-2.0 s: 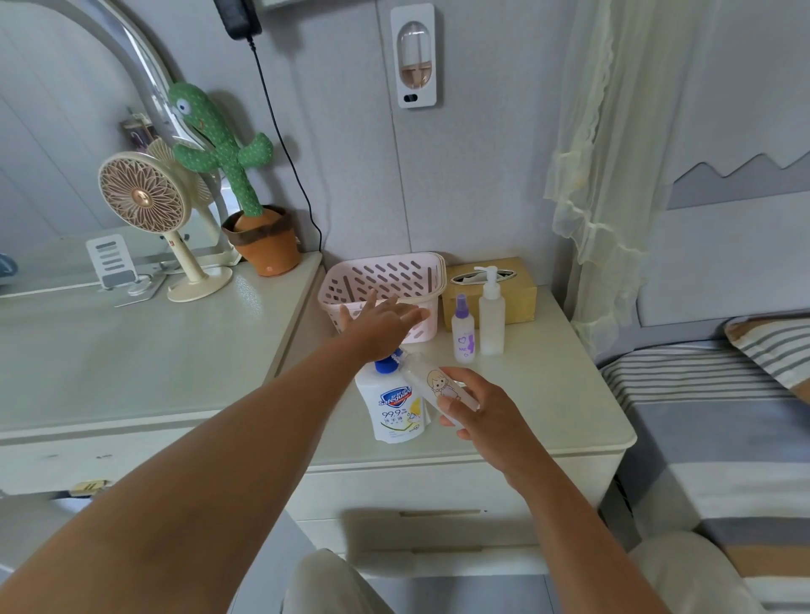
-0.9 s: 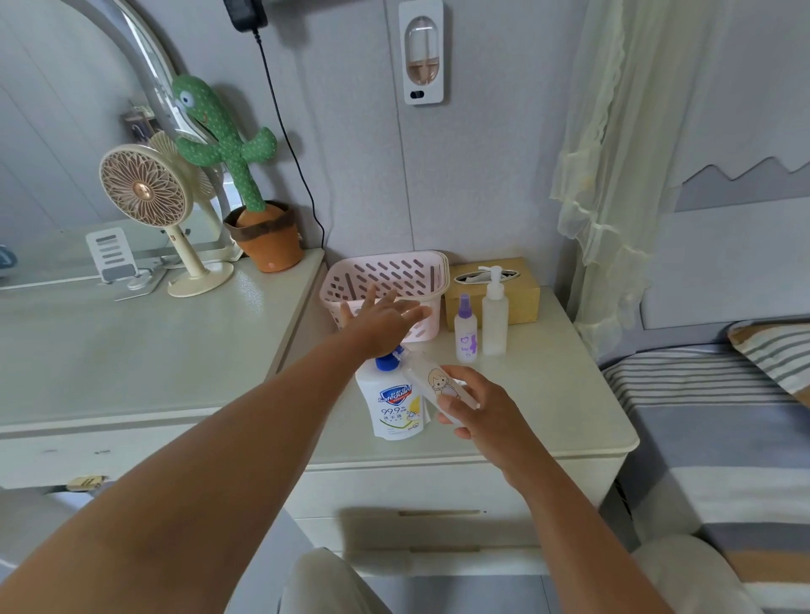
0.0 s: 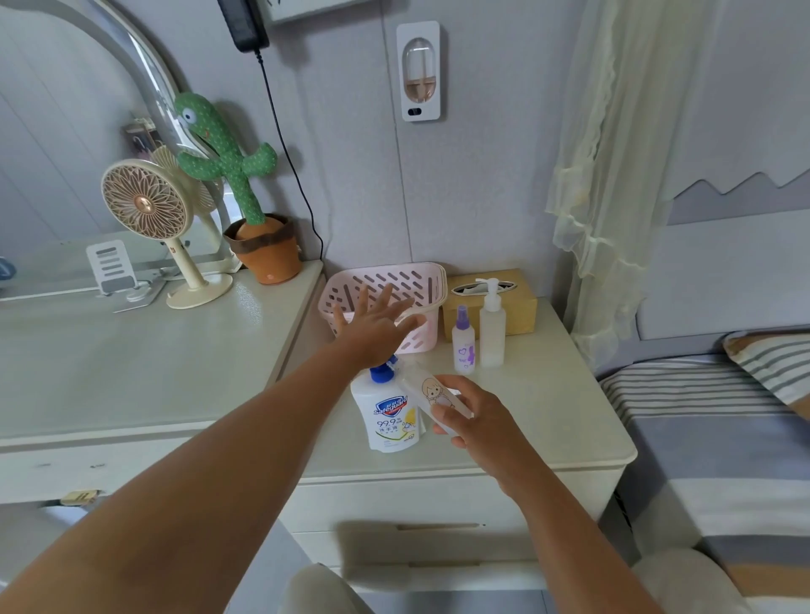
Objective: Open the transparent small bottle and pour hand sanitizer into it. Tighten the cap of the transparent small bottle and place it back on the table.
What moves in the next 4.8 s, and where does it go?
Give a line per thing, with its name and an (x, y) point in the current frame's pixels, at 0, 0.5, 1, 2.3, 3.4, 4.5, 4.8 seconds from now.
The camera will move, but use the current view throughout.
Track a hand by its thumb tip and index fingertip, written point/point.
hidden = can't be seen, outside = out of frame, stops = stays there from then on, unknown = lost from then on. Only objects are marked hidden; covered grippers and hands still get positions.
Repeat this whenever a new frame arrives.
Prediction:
white hand sanitizer bottle with blue pump: (389, 409) (388, 411) (389, 411) (387, 413) (381, 399) (372, 373) (372, 373)
small transparent bottle with cartoon sticker: (432, 391) (430, 391) (432, 389) (431, 393) (434, 388) (484, 386) (478, 388)
left hand: (418, 317)/(411, 298) (421, 316)/(409, 285) (420, 312)/(408, 282) (419, 318)/(406, 288) (405, 289)/(390, 268) (483, 355)/(472, 354) (482, 363)/(469, 361)
right hand: (432, 397)/(432, 376) (431, 395)/(430, 374) (432, 397)/(433, 374) (431, 402)/(430, 378) (432, 393)/(433, 377) (481, 387)/(488, 364) (474, 400)/(486, 371)

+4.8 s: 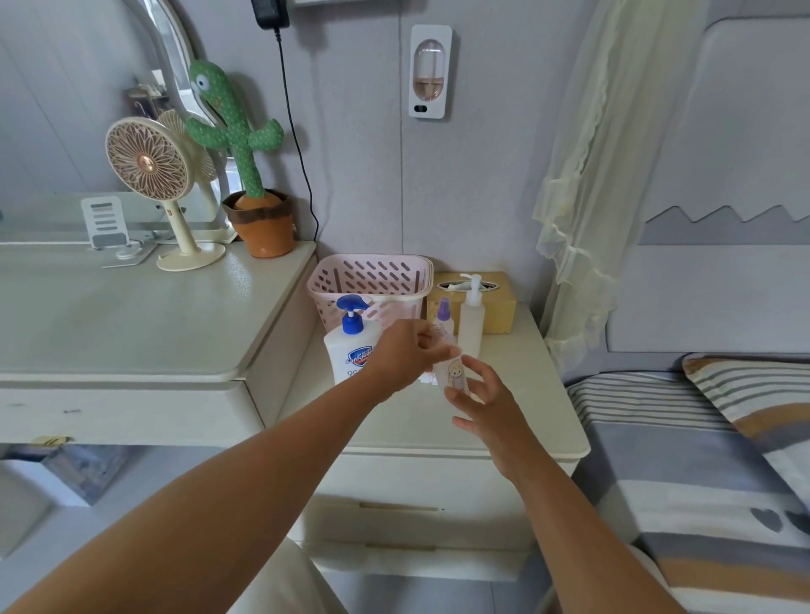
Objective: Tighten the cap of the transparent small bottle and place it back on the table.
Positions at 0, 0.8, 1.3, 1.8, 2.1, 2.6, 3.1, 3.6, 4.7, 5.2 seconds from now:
small transparent bottle with cartoon sticker: (451, 371) (406, 392) (406, 391) (406, 392) (407, 392) (408, 395) (414, 395) (418, 397) (421, 402) (420, 403)
white pump cap with dip tube: (428, 377) (446, 380) (427, 380) (448, 385) (470, 360) (481, 355) (455, 329) (427, 342) (421, 352) (422, 355)
left hand: (456, 348)/(444, 346) (420, 380)/(406, 358) (418, 379)/(406, 357) (419, 380)/(404, 358) (418, 380)/(402, 359) (421, 382)/(402, 360) (426, 385)/(409, 363) (434, 386)/(416, 366) (434, 386)/(421, 373) (435, 389)/(421, 373)
right hand: (445, 381)/(459, 357) (449, 387)/(440, 372) (436, 383)/(416, 377) (454, 386)/(443, 387) (467, 362)/(467, 355) (472, 356)/(466, 347) (455, 335)/(442, 316) (419, 360)/(427, 345) (409, 372)/(418, 344) (410, 374)/(423, 362)

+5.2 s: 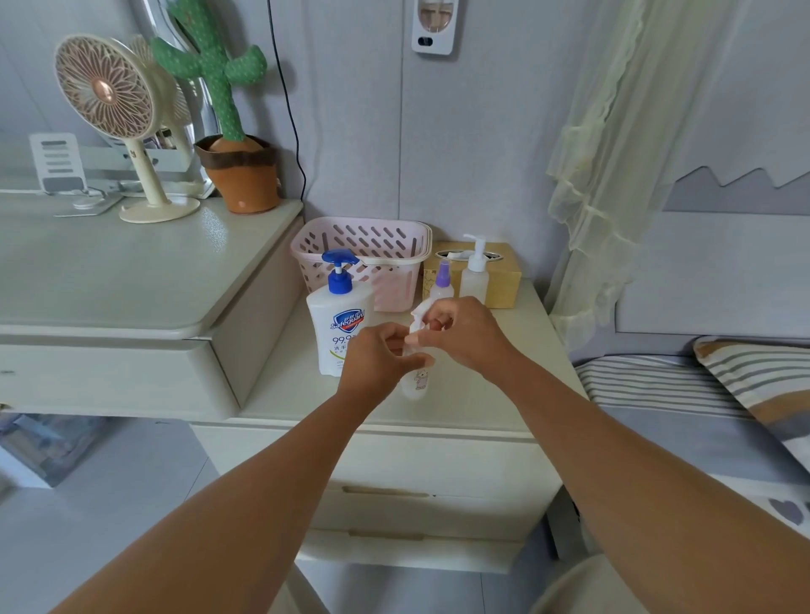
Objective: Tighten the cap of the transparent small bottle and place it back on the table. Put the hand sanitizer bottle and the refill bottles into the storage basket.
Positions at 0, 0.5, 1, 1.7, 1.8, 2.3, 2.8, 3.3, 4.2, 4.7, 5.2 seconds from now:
small transparent bottle with cartoon sticker: (415, 373) (418, 374) (420, 374) (425, 374) (428, 374) (428, 372) (427, 371) (417, 331) (413, 318) stops
white pump cap with dip tube: (419, 318) (420, 318) (422, 321) (428, 321) (432, 320) (431, 318) (431, 318) (418, 286) (417, 271) (417, 279) (417, 279)
left hand: (432, 358)/(416, 340) (433, 359)/(419, 341) (437, 362)/(421, 342) (442, 362)/(426, 342) (444, 362)/(429, 342) (442, 360)/(426, 339) (442, 354)/(429, 332) (430, 316)/(416, 302) (415, 299)/(411, 257) (342, 271)/(343, 250) (342, 267)/(348, 261)
right hand: (404, 339)/(420, 327) (401, 337)/(412, 322) (409, 342)/(421, 332) (414, 343)/(439, 332) (412, 341)/(439, 328) (414, 337)/(437, 332) (423, 331)/(440, 319) (457, 350)/(464, 348) (461, 333)/(465, 327) (457, 281)/(472, 248) (473, 243)/(479, 217)

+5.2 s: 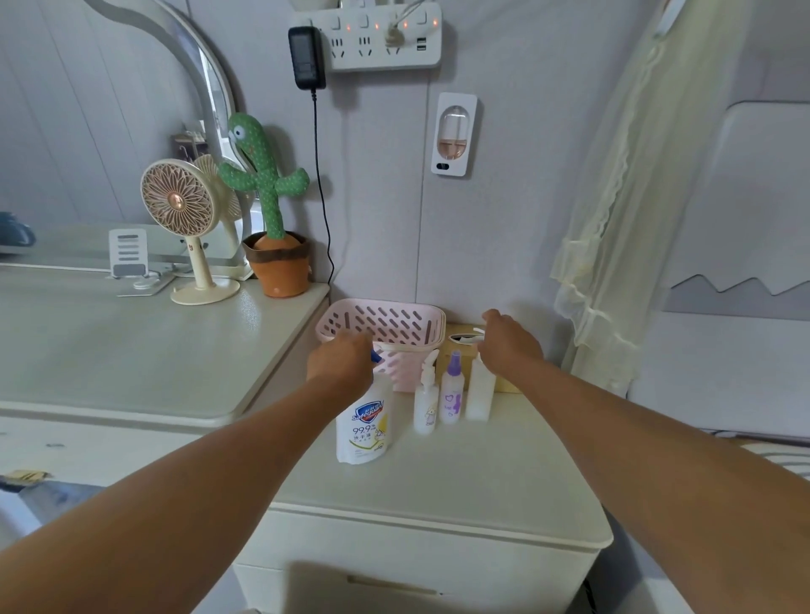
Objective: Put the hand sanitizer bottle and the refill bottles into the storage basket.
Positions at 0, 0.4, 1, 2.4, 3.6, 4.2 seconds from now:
white hand sanitizer bottle with blue pump: (364, 415) (364, 422) (340, 358) (351, 319) (345, 312) (345, 312)
tall frosted bottle with white pump: (481, 382) (481, 387) (429, 351) (379, 303) (384, 285) (384, 285)
left hand: (361, 360)/(367, 354) (366, 365)/(364, 350) (350, 293)/(343, 285) (352, 292)/(346, 282) (406, 328)/(398, 316) (436, 362)/(423, 358)
right hand: (482, 340)/(488, 316) (486, 353)/(490, 341) (452, 284)/(449, 293) (394, 290)/(392, 293) (457, 319)/(441, 319) (455, 368)/(456, 363)

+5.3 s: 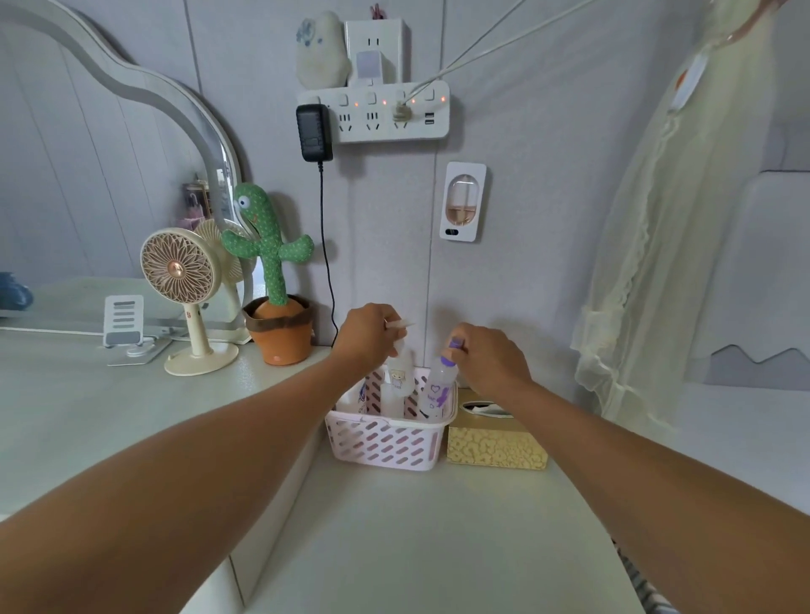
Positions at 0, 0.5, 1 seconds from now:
small transparent bottle with cartoon sticker: (399, 372) (405, 400) (409, 407)
white pump cap with dip tube: (399, 332) (407, 366) (409, 378)
small purple-capped spray bottle: (439, 384) (436, 397) (432, 406)
left hand: (399, 328)/(400, 333) (403, 366)/(407, 363) (403, 380)/(411, 373)
right hand: (454, 344)/(455, 350) (444, 373)/(443, 375) (434, 387)/(432, 386)

